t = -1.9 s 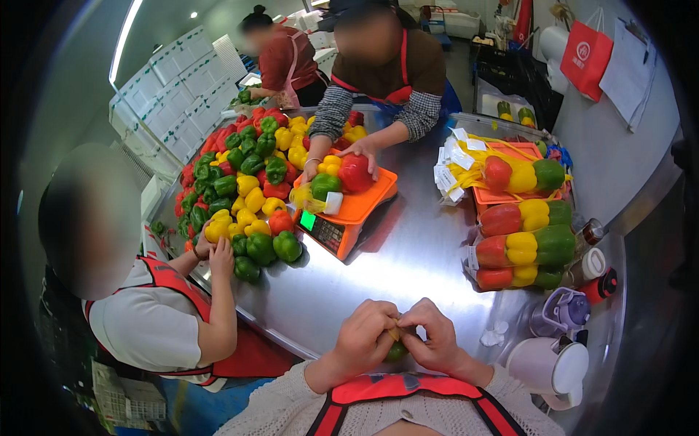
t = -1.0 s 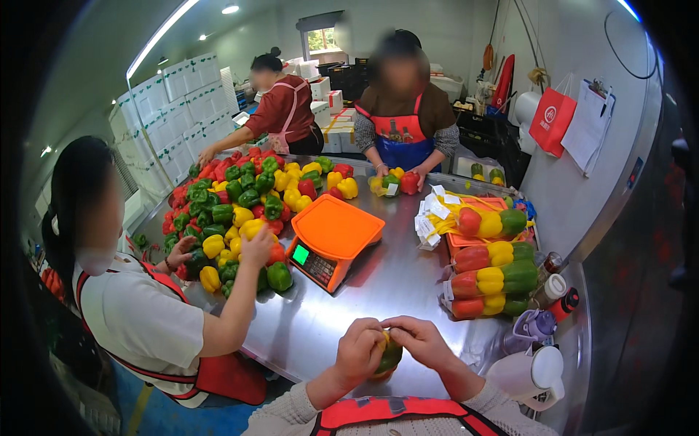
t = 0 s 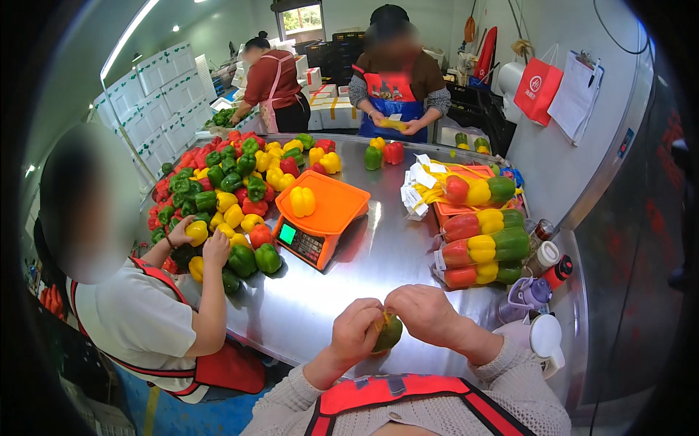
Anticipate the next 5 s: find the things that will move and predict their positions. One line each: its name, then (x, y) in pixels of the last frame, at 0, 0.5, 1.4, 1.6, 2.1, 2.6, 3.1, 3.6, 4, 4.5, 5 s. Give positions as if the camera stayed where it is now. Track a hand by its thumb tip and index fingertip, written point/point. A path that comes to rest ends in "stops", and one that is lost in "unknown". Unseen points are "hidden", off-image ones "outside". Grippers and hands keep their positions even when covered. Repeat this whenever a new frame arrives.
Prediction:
right hand: (388, 312)/(390, 303) (402, 311)/(403, 307) (407, 309)/(408, 306) (397, 318)/(393, 312) (399, 318)/(397, 303) (403, 326)/(405, 324) (390, 326)/(390, 317) (390, 322)/(391, 316) (392, 313)/(391, 310) (395, 321)/(394, 314) (393, 319)/(394, 312)

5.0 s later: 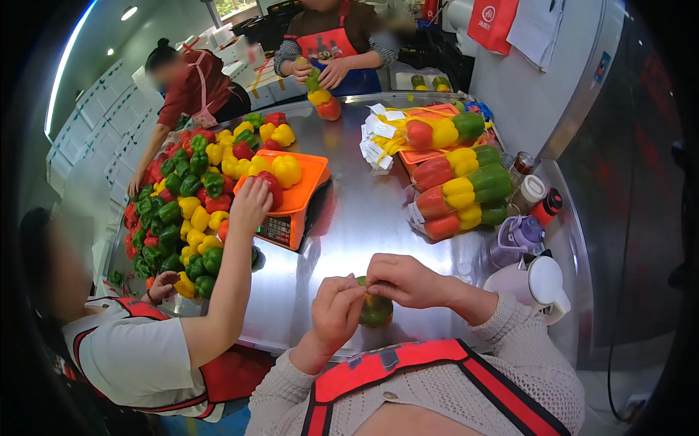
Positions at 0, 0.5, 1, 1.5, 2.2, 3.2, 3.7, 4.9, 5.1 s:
netted pack of three peppers: (375, 306) (364, 294) (371, 275) (458, 179) (468, 160) stops
yellow mesh sleeve with label: hidden hidden hidden hidden hidden (339, 281) (315, 307) (351, 305) (350, 308)
left hand: (362, 290)/(361, 288) (351, 295)/(342, 294) (375, 276)/(350, 244) (379, 269)/(370, 254) (362, 302)/(356, 296) (326, 270)/(343, 265) (267, 282)/(271, 276) (340, 290)/(342, 288) (339, 293)/(338, 289)
right hand: (374, 293)/(373, 286) (379, 269)/(379, 265) (375, 298)/(376, 261) (473, 161)/(459, 160) (422, 164)/(424, 151) (368, 305)/(366, 316) (398, 328)/(404, 326) (353, 286)/(355, 288) (358, 286)/(358, 288)

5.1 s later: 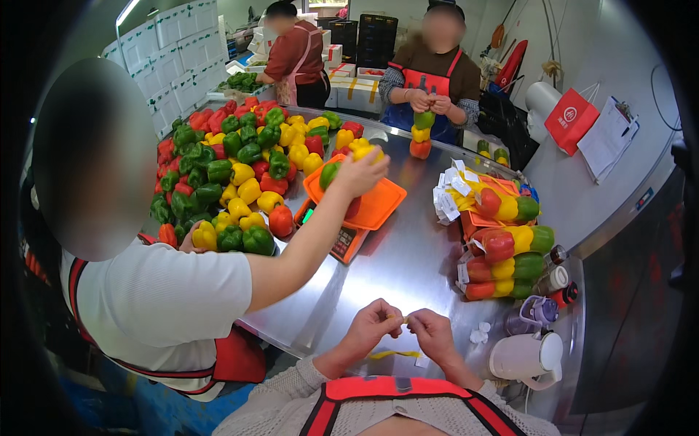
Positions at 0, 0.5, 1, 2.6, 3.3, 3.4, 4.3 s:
yellow mesh sleeve with label: (401, 336) (417, 335) (426, 342) (432, 334) (423, 327) (419, 326) (514, 390)
left hand: (400, 320)/(399, 317) (396, 310)/(402, 312) (414, 326)/(416, 327) (426, 333)/(426, 335) (413, 324)/(415, 323) (408, 318)/(411, 318) (489, 377)/(486, 377)
right hand: (412, 318)/(409, 320) (439, 323)/(436, 319) (451, 313)/(446, 320) (450, 297)/(445, 299) (446, 316)/(442, 316) (439, 319)/(435, 319) (502, 395)/(499, 379)

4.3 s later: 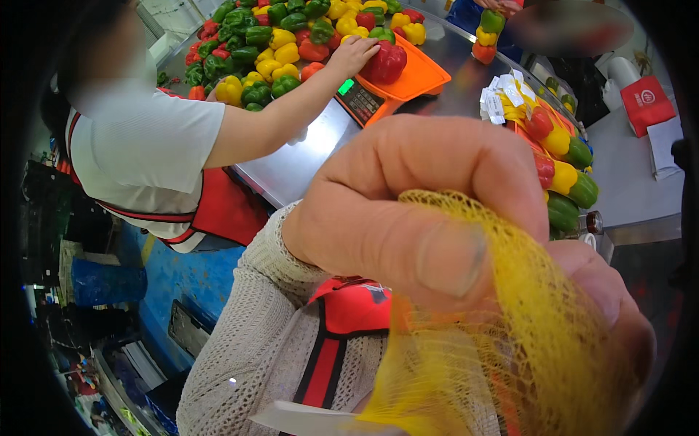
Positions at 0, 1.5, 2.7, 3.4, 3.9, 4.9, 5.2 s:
yellow mesh sleeve with label: (481, 327) (491, 302) (409, 181) (414, 134) (395, 73) (411, 206) (406, 159)
red bell pepper: (384, 62) (384, 62) (384, 62) (384, 62) (402, 55) (425, 203) (422, 204)
yellow bell pepper: (248, 104) (248, 104) (248, 104) (248, 104) (346, 18) (399, 174) (389, 177)
left hand: (435, 255)/(437, 262) (512, 209)/(535, 223) (385, 159)/(387, 158) (395, 125)/(395, 125) (374, 60)/(356, 49) (404, 191)/(390, 157) (396, 140)/(381, 109)
right hand: (462, 328)/(469, 296) (424, 309)/(441, 288) (428, 173)/(426, 176) (441, 119)/(437, 126) (427, 62)/(429, 64) (440, 202)/(443, 192) (432, 156)/(432, 148)

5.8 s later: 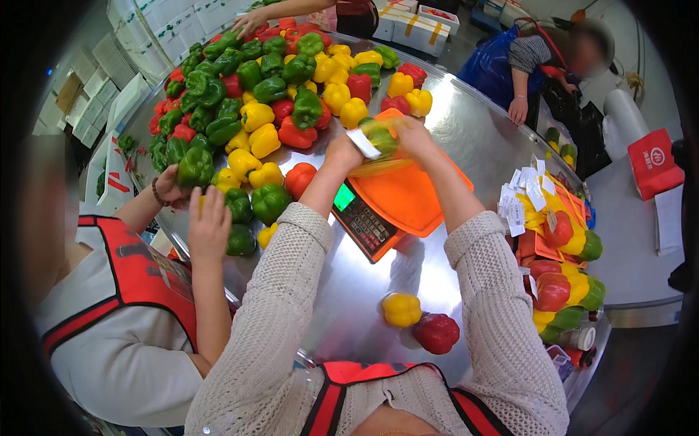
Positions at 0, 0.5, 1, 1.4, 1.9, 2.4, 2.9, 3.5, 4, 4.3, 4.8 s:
yellow mesh sleeve with label: (377, 148) (465, 246) (450, 308) (436, 328) (440, 345) (434, 335) (420, 324) (389, 299) (398, 321) (456, 317) (449, 323)
red bell pepper: (437, 332) (437, 332) (437, 332) (437, 332) (441, 342) (434, 330) (419, 315) (389, 288) (393, 321) (457, 315) (450, 321)
yellow bell pepper: (401, 310) (401, 310) (401, 310) (401, 310) (401, 310) (401, 310) (392, 312) (383, 314) (408, 313) (436, 317) (428, 328)
green bell pepper: (378, 138) (467, 243) (452, 288) stops
left hand: (370, 139)/(362, 132) (457, 241)/(452, 219) (447, 291)/(442, 282) (431, 315)/(427, 308) (428, 331)/(429, 332) (427, 317)/(423, 326) (410, 301)/(404, 312) (375, 283)/(376, 292) (400, 300)/(394, 301) (449, 299)/(437, 278) (444, 311)/(437, 293)
right hand: (398, 123)/(395, 128) (484, 242)/(476, 239) (474, 301)/(468, 304) (456, 317)/(451, 321) (466, 332)/(460, 335) (457, 313)/(449, 315) (439, 298)/(428, 295) (409, 281)/(399, 283) (427, 307)/(428, 295) (477, 305)/(472, 290) (464, 311)/(456, 296)

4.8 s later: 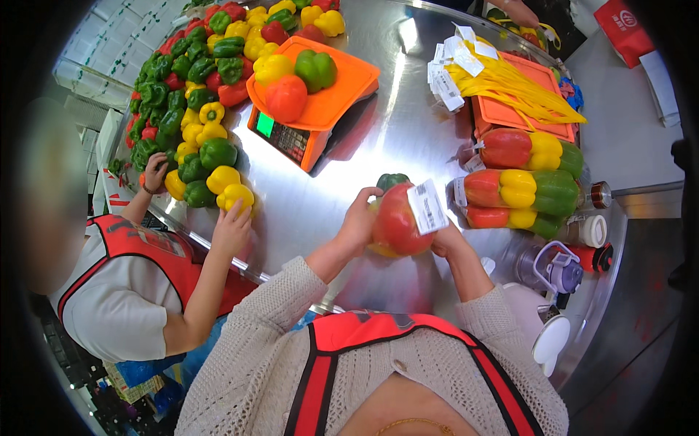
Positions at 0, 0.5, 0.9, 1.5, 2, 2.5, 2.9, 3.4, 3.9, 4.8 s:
yellow mesh sleeve with label: (402, 221) (396, 281) (393, 282) (403, 280) (419, 284) (433, 220) (408, 224) (402, 212) (410, 230) (376, 272)
red bell pepper: (405, 219) (404, 281) (406, 274) (415, 272) (440, 276) (452, 200) (424, 206) (408, 191) (427, 196) (381, 242)
yellow bell pepper: (381, 231) (380, 264) (374, 272) (382, 272) (392, 284) (400, 243) (382, 249) (391, 250) (401, 245) (373, 308)
green bell pepper: (393, 183) (389, 233) (386, 234) (391, 232) (395, 240) (384, 245) (383, 254) (382, 264) (381, 274) hidden
left hand: (392, 208)/(384, 192) (390, 258)/(375, 233) (389, 260)/(376, 237) (384, 259)/(377, 234) (393, 242)/(394, 217) (409, 201)/(411, 200) (384, 200)/(383, 205) (380, 185)/(385, 192) (386, 203)/(391, 209) (360, 267)/(360, 259)
right hand: (410, 203)/(402, 189) (400, 270)/(402, 242) (402, 270)/(401, 243) (408, 267)/(409, 237) (432, 269)/(422, 242) (430, 215)/(416, 212) (410, 222)/(409, 207) (418, 214)/(413, 209) (423, 225)/(414, 224) (385, 277)/(381, 262)

